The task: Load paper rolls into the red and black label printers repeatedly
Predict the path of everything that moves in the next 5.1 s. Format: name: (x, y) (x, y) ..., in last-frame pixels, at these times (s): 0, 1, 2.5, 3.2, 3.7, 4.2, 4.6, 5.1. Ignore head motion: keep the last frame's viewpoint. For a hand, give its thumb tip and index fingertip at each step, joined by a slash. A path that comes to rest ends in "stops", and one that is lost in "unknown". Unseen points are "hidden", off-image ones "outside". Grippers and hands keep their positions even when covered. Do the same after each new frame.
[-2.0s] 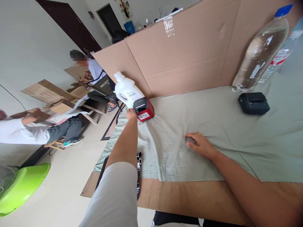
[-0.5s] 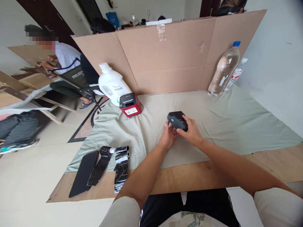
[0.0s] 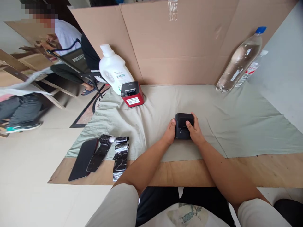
black label printer: (184, 126) (186, 129) (183, 134) (183, 133) stops
white paper roll with short black end: hidden (186, 125) (177, 126) (138, 143) stops
black paper roll with loose tail: (122, 139) (122, 139) (122, 139) (122, 143) (123, 140) (129, 123) (171, 128) (181, 129)
left hand: (175, 119)/(180, 118) (178, 120)/(181, 121) (178, 128)/(179, 123) (116, 147)/(122, 139) (123, 142)/(128, 136) (135, 128)/(134, 120) (170, 131)/(170, 126) (178, 131)/(181, 128)
right hand: (187, 120)/(191, 112) (196, 116)/(189, 117) (188, 118)/(187, 122) stops

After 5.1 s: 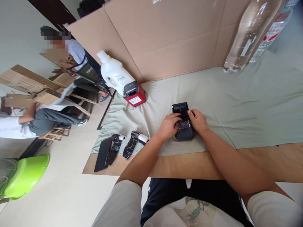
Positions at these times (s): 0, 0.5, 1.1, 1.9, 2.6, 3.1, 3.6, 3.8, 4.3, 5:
black label printer: (183, 125) (184, 126) (183, 127) (178, 126) (222, 88) (240, 82) stops
red label printer with black lid: (134, 94) (134, 94) (134, 94) (134, 94) (134, 94) (134, 94) (134, 94) (134, 93) (141, 93) (180, 114)
left hand: (179, 125)/(182, 122) (188, 136)/(186, 123) (175, 121)/(173, 119) (176, 127)/(170, 115) (176, 121)/(174, 122) (178, 123)/(176, 123) (151, 103)/(142, 98) (141, 90)/(125, 90) (145, 94)/(128, 89) (187, 128)/(168, 113)
right hand: (188, 110)/(186, 114) (190, 108)/(185, 112) (181, 118)/(187, 114) (178, 123)/(179, 116) (225, 81)/(223, 84) (214, 86)/(216, 83) (176, 121)/(175, 121) (175, 121)/(174, 122) (176, 120)/(175, 121) (187, 110)/(184, 104)

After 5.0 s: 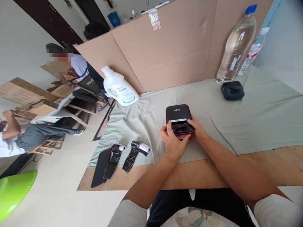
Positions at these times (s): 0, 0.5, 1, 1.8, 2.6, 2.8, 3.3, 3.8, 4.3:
black paper roll with loose tail: (135, 146) (135, 146) (135, 146) (135, 146) (135, 146) (135, 146) (136, 138) (179, 119) (178, 121)
black paper roll with white core: hidden hidden hidden (179, 119) (127, 140) (129, 139) (129, 138) stops
left hand: (188, 135)/(169, 121) (167, 126)/(164, 115) (168, 127)/(163, 115) (179, 122)/(178, 119) (130, 143)/(131, 137) (129, 145)/(133, 135) (137, 145)/(140, 139) (178, 120)/(178, 117) (172, 108)/(172, 103)
right hand: (187, 118)/(184, 112) (184, 127)/(181, 127) (181, 129)/(181, 123) (183, 130)/(184, 121) (183, 129)/(183, 120) (183, 129)/(183, 120) (182, 128)/(184, 120) (182, 128)/(185, 116) (182, 129)/(181, 128)

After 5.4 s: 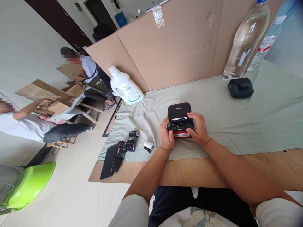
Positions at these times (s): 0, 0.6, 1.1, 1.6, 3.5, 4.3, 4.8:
black label printer: (240, 88) (240, 88) (240, 88) (240, 88) (185, 127) (185, 126) (187, 131)
red label printer with black lid: (180, 120) (175, 120) (139, 103) (136, 104) stops
left hand: (170, 131)/(167, 120) (166, 125)/(166, 118) (131, 100)/(132, 101) (140, 103)/(140, 104) (174, 122)/(180, 117) (177, 123)/(180, 117) unknown
right hand: (185, 128)/(188, 116) (188, 120)/(184, 116) (180, 127)/(179, 130) (179, 128)/(179, 129) (182, 128)/(189, 114) (182, 129)/(191, 113) (191, 120)/(191, 121)

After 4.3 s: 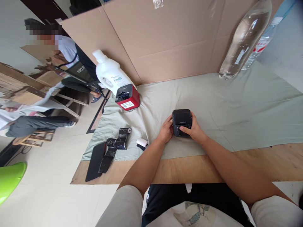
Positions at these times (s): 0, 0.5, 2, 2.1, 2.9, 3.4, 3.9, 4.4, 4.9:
black label printer: (182, 123) (184, 128) (187, 132) (187, 132) (185, 132) (186, 131) (186, 134) stops
white paper roll with short black end: (142, 144) (142, 144) (142, 144) (142, 144) (142, 144) (146, 141) (179, 126) (176, 123) (177, 126)
black paper roll with loose tail: hidden (184, 126) (186, 129) (187, 129) (129, 150) (126, 152) (124, 154) stops
right hand: (180, 126)/(188, 110) (189, 117)/(188, 117) (190, 114)/(189, 121) (189, 114)/(189, 121) (190, 114)/(189, 120) (190, 114)/(188, 119) (189, 115)/(187, 119) (182, 130)/(184, 116) (187, 121)/(188, 115)

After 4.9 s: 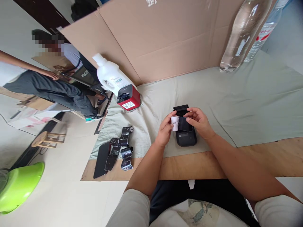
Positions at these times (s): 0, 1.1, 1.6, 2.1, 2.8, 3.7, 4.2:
black label printer: (186, 132) (186, 132) (185, 130) (185, 131) (183, 132) (199, 91) (235, 78)
white paper roll with short black end: (176, 124) (185, 127) (185, 127) hidden hidden hidden hidden
left hand: (174, 123)/(175, 112) (185, 129)/(187, 125) (183, 134)/(178, 122) (185, 136)/(177, 123) (183, 131)/(179, 120) (177, 119)/(175, 120) (178, 121)/(177, 123)
right hand: (186, 119)/(187, 112) (190, 114)/(191, 115) (193, 109)/(186, 108) (184, 125)/(189, 122) (183, 131)/(183, 123) (203, 91)/(202, 95) (237, 81)/(244, 79)

